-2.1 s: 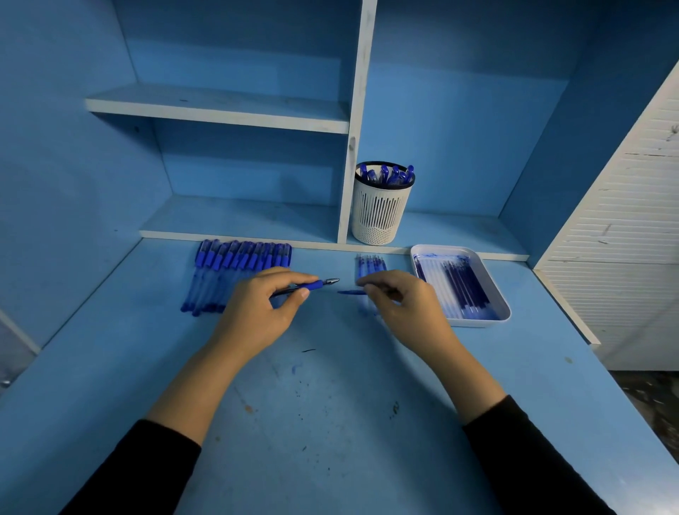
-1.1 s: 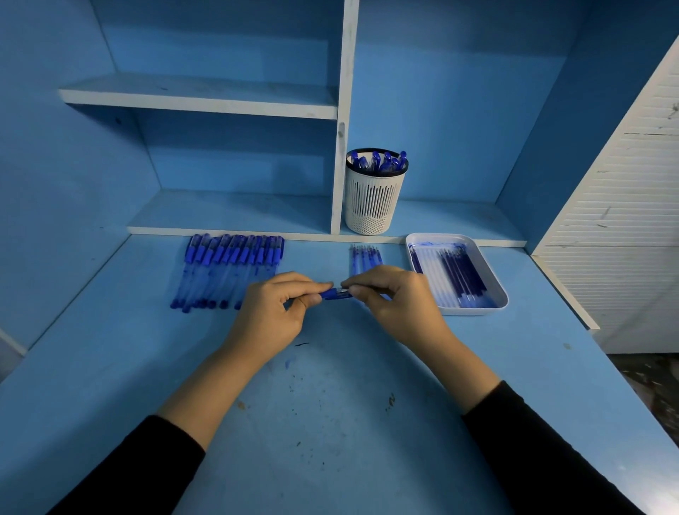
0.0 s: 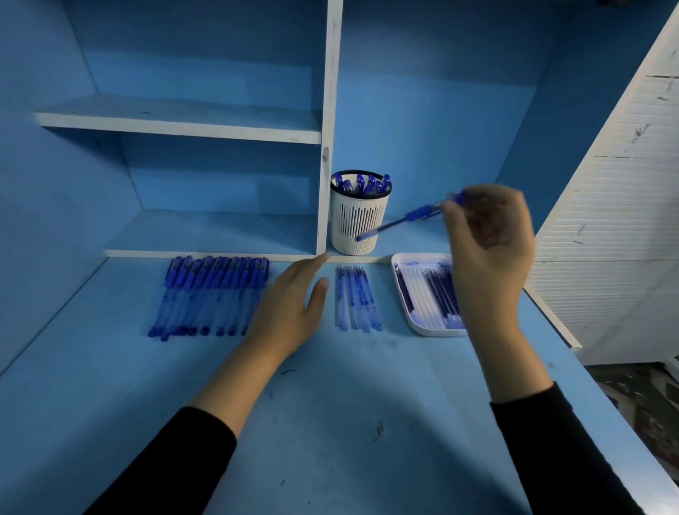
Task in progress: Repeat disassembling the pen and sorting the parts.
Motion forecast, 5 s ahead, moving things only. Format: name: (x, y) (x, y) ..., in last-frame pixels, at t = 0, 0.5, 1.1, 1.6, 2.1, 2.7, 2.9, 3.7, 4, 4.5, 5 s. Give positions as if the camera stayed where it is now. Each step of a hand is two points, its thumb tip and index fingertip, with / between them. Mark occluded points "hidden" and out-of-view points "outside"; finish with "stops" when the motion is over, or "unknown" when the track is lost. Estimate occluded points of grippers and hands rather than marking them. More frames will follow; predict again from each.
blue ballpoint pen: (410, 218) (390, 157) hidden hidden hidden hidden hidden hidden hidden hidden hidden
blue pen cap: (446, 205) (407, 135) hidden hidden hidden hidden hidden hidden hidden hidden hidden
blue ballpoint pen: (258, 291) (258, 291) (258, 291) (258, 291) (265, 289) (271, 282) (260, 279) (294, 309) (294, 308) (291, 312) (264, 299)
blue pen cap: (264, 269) (264, 269) (264, 269) (264, 269) (268, 272) (266, 254) (256, 244) (316, 281) (318, 282) stops
left hand: (324, 279)/(325, 252) (318, 284)/(316, 262) (304, 289)/(310, 268) (232, 299)/(231, 271) (230, 296)/(231, 268) (239, 282)/(239, 255) (257, 276)/(255, 248) (305, 311)/(309, 286) (303, 303)/(306, 291) (299, 307)/(307, 278) (279, 294)/(285, 278)
right hand: (449, 205)/(464, 198) (409, 138)/(413, 130) (362, 249)/(361, 232) (263, 301)/(263, 283) (274, 307)/(273, 291) (292, 294)/(282, 280) (286, 299)/(280, 281) (318, 275)/(318, 263) (318, 282)/(317, 275) (324, 280)/(321, 270) (329, 285)/(327, 272)

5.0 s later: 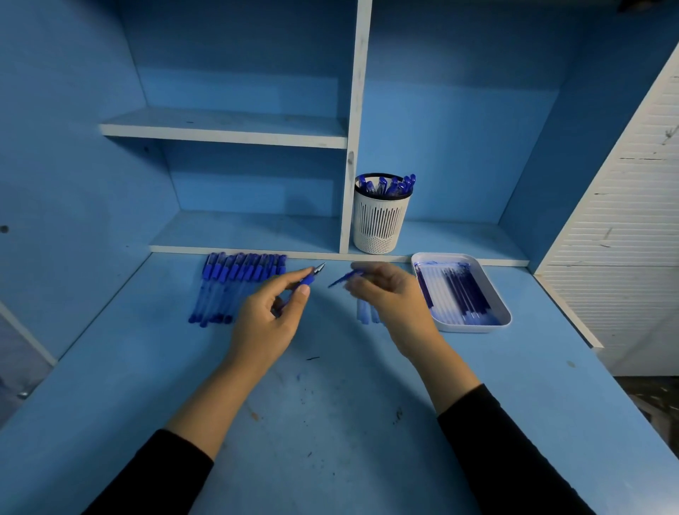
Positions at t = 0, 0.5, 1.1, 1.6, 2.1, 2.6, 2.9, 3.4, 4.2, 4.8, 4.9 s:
blue ballpoint pen: (297, 287) (288, 293) (296, 303) (300, 305) (299, 306) (300, 304) (291, 300) (297, 306) (297, 305) (297, 297) (297, 293)
blue pen cap: (346, 278) (317, 328) stops
silver pen tip cone: (318, 269) (323, 280) (332, 293) (333, 296) (334, 298) (344, 295) (355, 291) (336, 334) stops
used ink refill: hidden hidden hidden hidden hidden (333, 296) (328, 288) (333, 296) (361, 279) (395, 256) (382, 265)
left hand: (306, 287)/(313, 272) (304, 292)/(310, 281) (311, 298)/(318, 289) (314, 303)/(321, 291) (314, 305)/(321, 292) (312, 303)/(318, 292) (306, 298)/(311, 286) (311, 304)/(316, 292) (309, 300)/(313, 289) (309, 296)/(317, 282) (308, 293)/(316, 278)
right hand: (352, 280)/(350, 268) (315, 294)/(322, 291) (334, 289)/(336, 294) (336, 293)/(339, 291) (337, 294)/(338, 290) (343, 300)/(341, 293) (358, 298)/(353, 292) (338, 337)/(333, 333) (395, 269)/(394, 253) (408, 249)/(410, 237) (387, 257)/(386, 241)

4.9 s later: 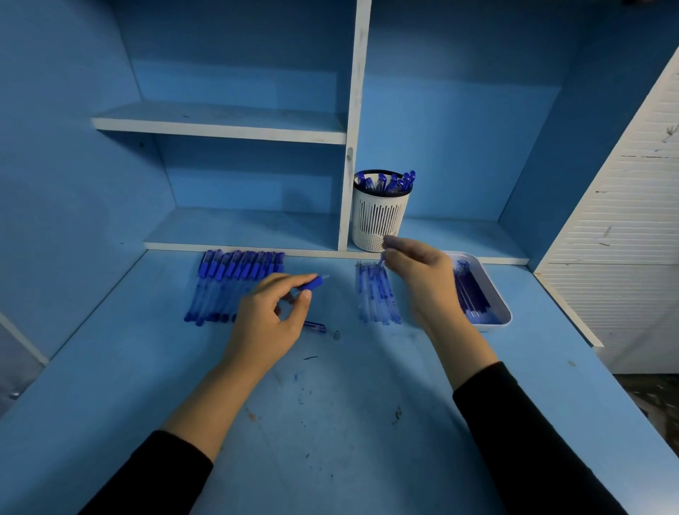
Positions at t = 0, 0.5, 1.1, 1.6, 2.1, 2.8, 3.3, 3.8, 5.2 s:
blue ballpoint pen: (295, 292) (304, 277) (308, 284) (319, 295) (318, 297) (320, 297) (323, 294) (323, 297) (323, 304)
used ink refill: (381, 263) (358, 288) (358, 289) (358, 289) (358, 289) (358, 289) (358, 289) (358, 289) hidden
full blue ink refill: hidden hidden hidden hidden (427, 285) (433, 284) (399, 262) (398, 259) (360, 289)
left hand: (306, 291)/(314, 276) (313, 274)/(319, 261) (319, 282)/(324, 269) (330, 295)/(337, 280) (331, 298)/(337, 284) (331, 297)/(338, 282) (335, 293)/(343, 277) (336, 295)/(345, 280) (334, 303)/(346, 287)
right hand: (386, 254)/(385, 239) (357, 268)/(353, 259) (401, 257)/(393, 251) (432, 297)/(421, 289) (438, 297)/(427, 293) (448, 292)/(429, 287) (395, 265)/(400, 259) (392, 265)/(395, 259) (369, 288)/(361, 284)

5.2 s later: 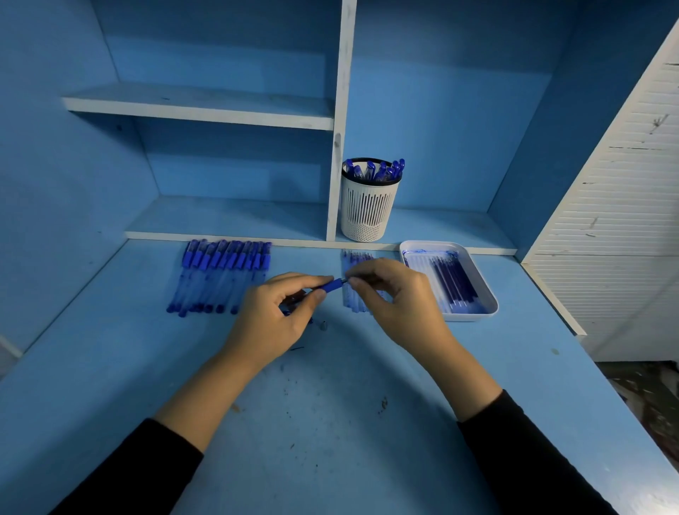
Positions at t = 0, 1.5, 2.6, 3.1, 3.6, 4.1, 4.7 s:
blue ballpoint pen: (310, 294) (302, 294) (301, 294) (298, 292) (266, 277) (283, 288) (293, 299)
blue pen cap: (308, 319) (308, 319) (308, 319) (308, 319) (295, 314) (338, 279) (335, 296)
silver pen tip cone: (323, 325) (344, 286) (344, 286) (341, 284) (302, 263) (319, 282) hidden
left hand: (321, 294)/(333, 277) (313, 295)/(325, 284) (312, 294)/(325, 283) (309, 292)/(320, 280) (277, 276)/(286, 265) (292, 290)/(303, 280) (293, 298)/(310, 289)
right hand: (357, 278)/(348, 274) (342, 292)/(343, 284) (342, 293)/(342, 282) (341, 288)/(339, 284) (306, 317)/(298, 312) (355, 275)/(344, 270) (336, 300)/(330, 285)

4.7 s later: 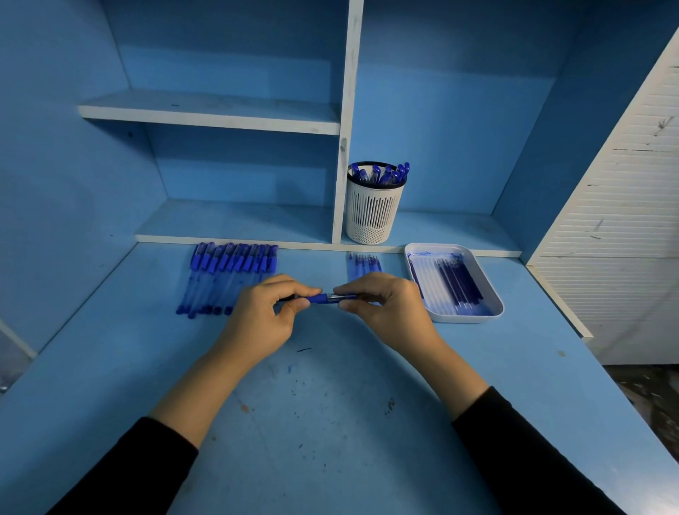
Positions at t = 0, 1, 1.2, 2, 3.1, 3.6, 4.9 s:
blue ballpoint pen: (300, 301) (450, 171) (450, 116) hidden hidden hidden hidden
blue pen cap: (342, 298) (490, 148) (488, 85) hidden hidden hidden hidden
blue ballpoint pen: (271, 268) (271, 268) (271, 268) (271, 268) (279, 270) (295, 268) (317, 301)
blue pen cap: (273, 254) (273, 254) (273, 254) (273, 254) (284, 255) (288, 250) (345, 278)
left hand: (300, 300)/(317, 291) (326, 267)/(328, 247) (329, 269)/(326, 248) (312, 271)/(312, 256) (239, 279)/(240, 254) (260, 269)/(262, 246) (324, 299)/(331, 277)
right hand: (342, 302)/(336, 287) (484, 157)/(500, 141) (484, 99)/(494, 83) (362, 243)/(361, 226) (287, 287)/(281, 278) (312, 280)/(301, 270) (347, 276)/(353, 275)

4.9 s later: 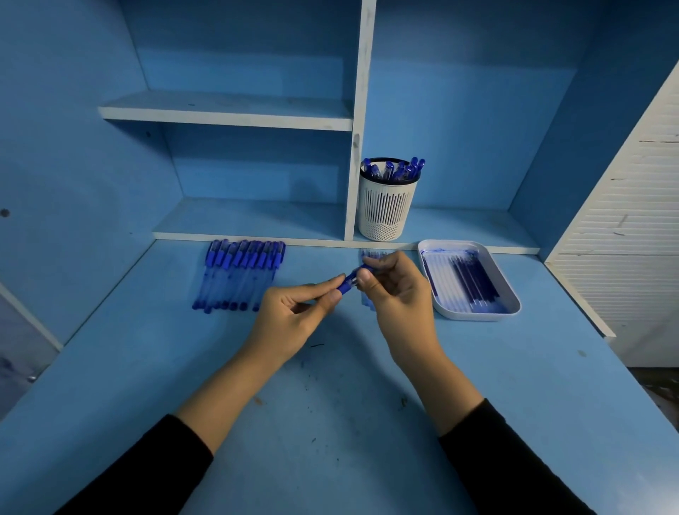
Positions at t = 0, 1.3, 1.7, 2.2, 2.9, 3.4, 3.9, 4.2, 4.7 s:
blue ballpoint pen: (330, 296) (312, 296) (312, 298) (313, 301) (313, 303) (312, 301) (307, 296) (308, 297) (314, 300)
blue pen cap: (358, 274) (337, 311) stops
silver pen tip cone: hidden (344, 279) (344, 291) (345, 293) (346, 295) (350, 294) (370, 280) (353, 319) (356, 321)
left hand: (337, 295)/(343, 273) (326, 297)/(329, 287) (320, 297)/(327, 291) (323, 301)/(330, 291) (324, 303)/(331, 292) (324, 302)/(331, 292) (318, 297)/(325, 287) (320, 299)/(325, 288) (323, 302)/(330, 290)
right hand: (360, 273)/(366, 271) (352, 278)/(348, 274) (345, 295)/(344, 291) (345, 286)/(349, 292) (349, 294)/(348, 295) (348, 301)/(347, 292) (371, 286)/(369, 278) (358, 322)/(353, 319) (347, 296)/(348, 290)

